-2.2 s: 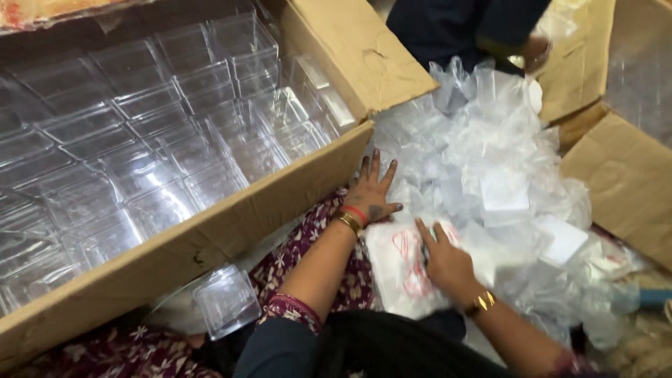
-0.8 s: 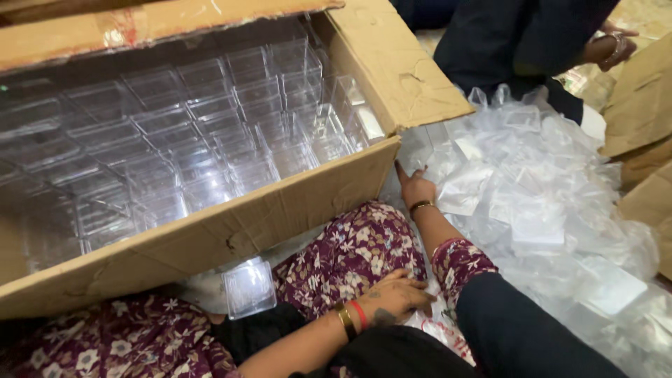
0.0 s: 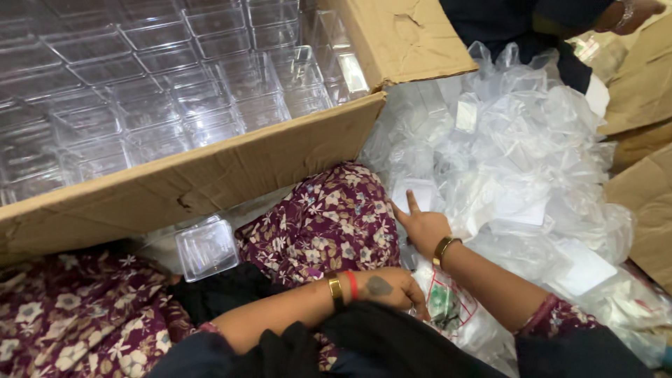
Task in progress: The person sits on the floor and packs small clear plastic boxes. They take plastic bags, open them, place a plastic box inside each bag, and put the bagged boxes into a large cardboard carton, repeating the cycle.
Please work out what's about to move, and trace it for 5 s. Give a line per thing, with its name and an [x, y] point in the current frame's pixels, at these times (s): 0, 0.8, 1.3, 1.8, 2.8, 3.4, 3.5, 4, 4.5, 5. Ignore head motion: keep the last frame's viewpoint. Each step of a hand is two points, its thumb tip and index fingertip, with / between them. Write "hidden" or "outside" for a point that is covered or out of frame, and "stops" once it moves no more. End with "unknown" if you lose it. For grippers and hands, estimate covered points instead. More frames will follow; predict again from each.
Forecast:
white printed packet of bags: [446, 307] [369, 296] stops
thin translucent plastic bag: [416, 196] [331, 203] [253, 260] [244, 254] [251, 252] [271, 292] [277, 286] [254, 251] [318, 307] [313, 286]
left hand: [403, 305]/[423, 315] [304, 242]/[289, 201] [215, 232]/[220, 231] [161, 230]/[159, 224] [254, 286]/[251, 281] [215, 251]/[223, 235] [220, 243]/[225, 240] [121, 277]/[142, 288] [298, 294]/[300, 287] [262, 281]/[266, 275]
right hand: [411, 228]/[388, 200] [324, 166]/[319, 161] [264, 218]/[264, 214] [273, 208]/[274, 213] [263, 252]/[249, 242] [266, 268]/[259, 261] [267, 257]/[262, 255] [311, 184]/[313, 176] [275, 239]/[272, 217] [296, 215]/[291, 205]

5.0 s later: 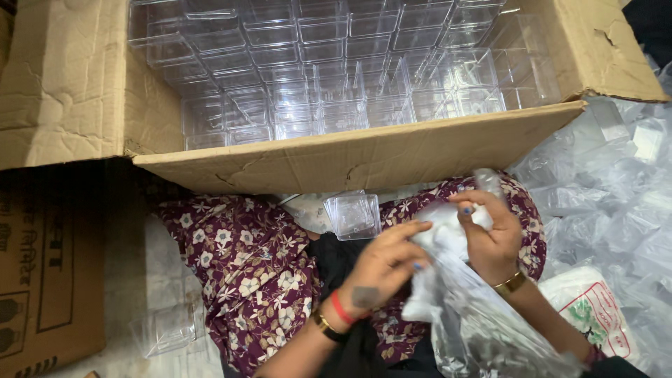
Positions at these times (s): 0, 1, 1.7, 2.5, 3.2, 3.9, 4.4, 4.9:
thin translucent plastic bag: [462, 283] [371, 237] [375, 242] [422, 233] hidden hidden hidden hidden
small clear plastic box: [353, 215] hidden [363, 216] [418, 220] hidden hidden hidden hidden
left hand: [412, 264]/[418, 259] [330, 212]/[330, 206] [336, 211]/[337, 199] [337, 205]/[341, 203] [339, 199]/[341, 195] [360, 201]/[362, 196] [349, 198]/[345, 183] [368, 205]/[368, 198]
right hand: [451, 211]/[446, 201] [380, 205]/[383, 200] [381, 204]/[374, 199] [434, 221]/[439, 198] [533, 173]/[550, 155] [429, 170]/[400, 171] [421, 189]/[414, 183] [399, 205]/[401, 203]

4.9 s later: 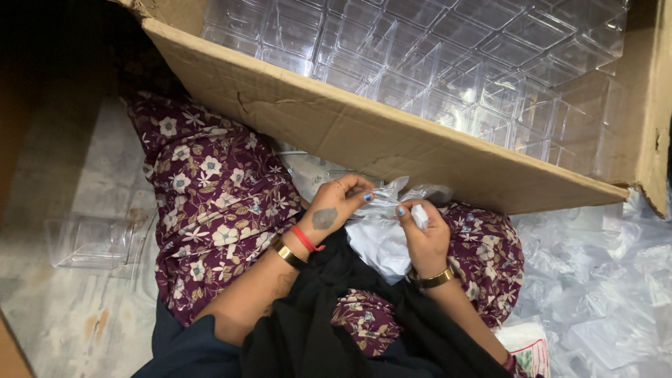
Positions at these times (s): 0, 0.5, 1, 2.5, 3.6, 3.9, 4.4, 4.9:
thin translucent plastic bag: [383, 229] [349, 260] [377, 238] [350, 219] hidden hidden hidden hidden
thin translucent plastic bag: hidden hidden hidden hidden hidden [428, 248] [402, 230] [382, 233]
small clear plastic box: [364, 200] [364, 200] hidden [351, 196] hidden hidden hidden hidden
left hand: [368, 196]/[370, 189] [311, 170]/[320, 167] [354, 182]/[359, 187] [330, 170]/[333, 162] [352, 178]/[353, 165] [417, 274]/[420, 215] [387, 212]/[378, 204] [381, 209]/[378, 208]
right hand: [401, 210]/[402, 209] [404, 225]/[394, 218] [408, 208]/[395, 210] [365, 196]/[360, 185] [530, 248]/[555, 234] [451, 209]/[441, 191] [430, 214]/[417, 198] [413, 202]/[403, 204]

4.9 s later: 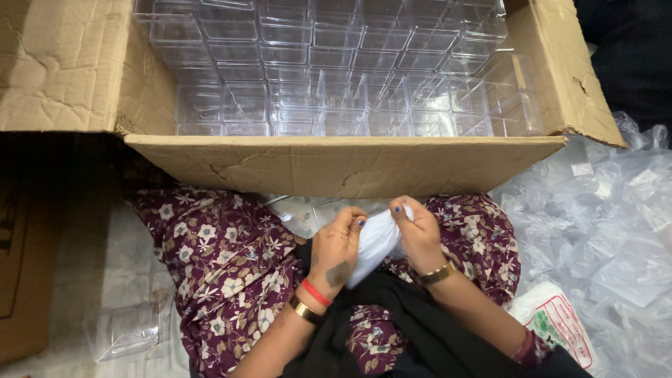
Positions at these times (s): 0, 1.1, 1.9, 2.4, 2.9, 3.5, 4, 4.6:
thin translucent plastic bag: [375, 242] [378, 247] [348, 257] [343, 237] [351, 247] [351, 250] [432, 247] hidden
small clear plastic box: [334, 213] [334, 213] [334, 213] [339, 216] [347, 225] [341, 224] [432, 220] hidden
left hand: [363, 219]/[361, 219] [350, 221]/[352, 218] [308, 199]/[313, 201] [311, 202]/[307, 194] [320, 210]/[327, 199] [316, 206]/[321, 198] [340, 206]/[340, 198] [335, 202]/[335, 193]
right hand: [394, 205]/[387, 211] [364, 233]/[358, 230] [358, 224]/[345, 231] [347, 197]/[352, 192] [354, 205]/[349, 202] [362, 211]/[355, 211] [456, 227]/[463, 210] [572, 204]/[623, 195]

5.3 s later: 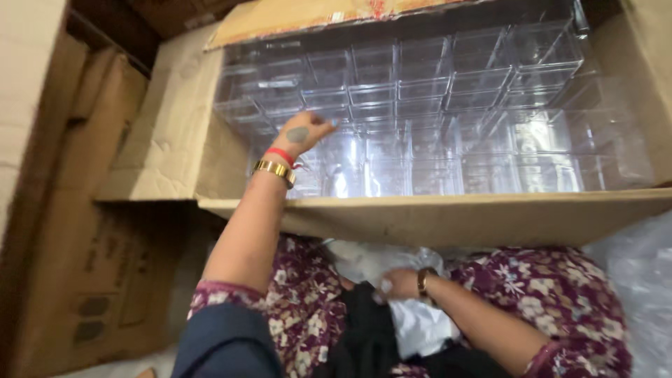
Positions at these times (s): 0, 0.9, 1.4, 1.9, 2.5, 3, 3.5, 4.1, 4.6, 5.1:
thin translucent plastic bag: [420, 320] [409, 315] [407, 315] [404, 319] [415, 307] [429, 304] [441, 305] [437, 308] [440, 314] [441, 308]
small clear plastic box: hidden [333, 150] [355, 144] [375, 142] [360, 235] [386, 264] stops
left hand: [338, 121]/[328, 125] [328, 139]/[312, 141] [341, 123]/[342, 132] [367, 128]/[357, 134] [327, 223]/[334, 165] [375, 259]/[366, 245] [338, 218]/[330, 206] [331, 179]/[322, 154] [388, 166]/[377, 165] [377, 166]/[387, 149]
right hand: [372, 301]/[375, 294] [372, 298]/[374, 285] [372, 297]/[377, 280] [371, 292]/[374, 279] [381, 282]/[379, 270] [405, 280]/[402, 270] [421, 267]/[418, 257] [415, 272]/[403, 262] [418, 282]/[405, 270] [420, 276]/[409, 268]

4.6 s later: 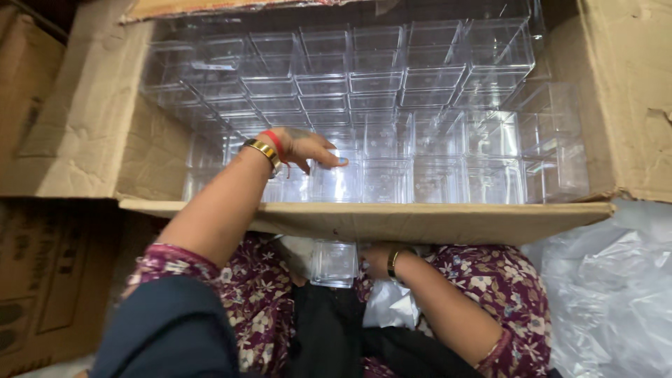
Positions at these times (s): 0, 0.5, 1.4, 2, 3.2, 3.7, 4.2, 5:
thin translucent plastic bag: [392, 305] [394, 297] [397, 302] [387, 300] [388, 313] [386, 305] [389, 310] [374, 310]
small clear plastic box: [337, 180] [340, 169] [343, 251] [336, 265] stops
small clear plastic box: [387, 181] [387, 181] [387, 181] [387, 181] [386, 191] [376, 151] [308, 272] [289, 269]
left hand: [342, 160]/[335, 156] [327, 162]/[341, 142] [327, 251]/[318, 232] [374, 122]/[366, 122] [400, 175]/[394, 169] [368, 154]/[397, 109] [293, 261]/[297, 238] [385, 132]/[385, 135]

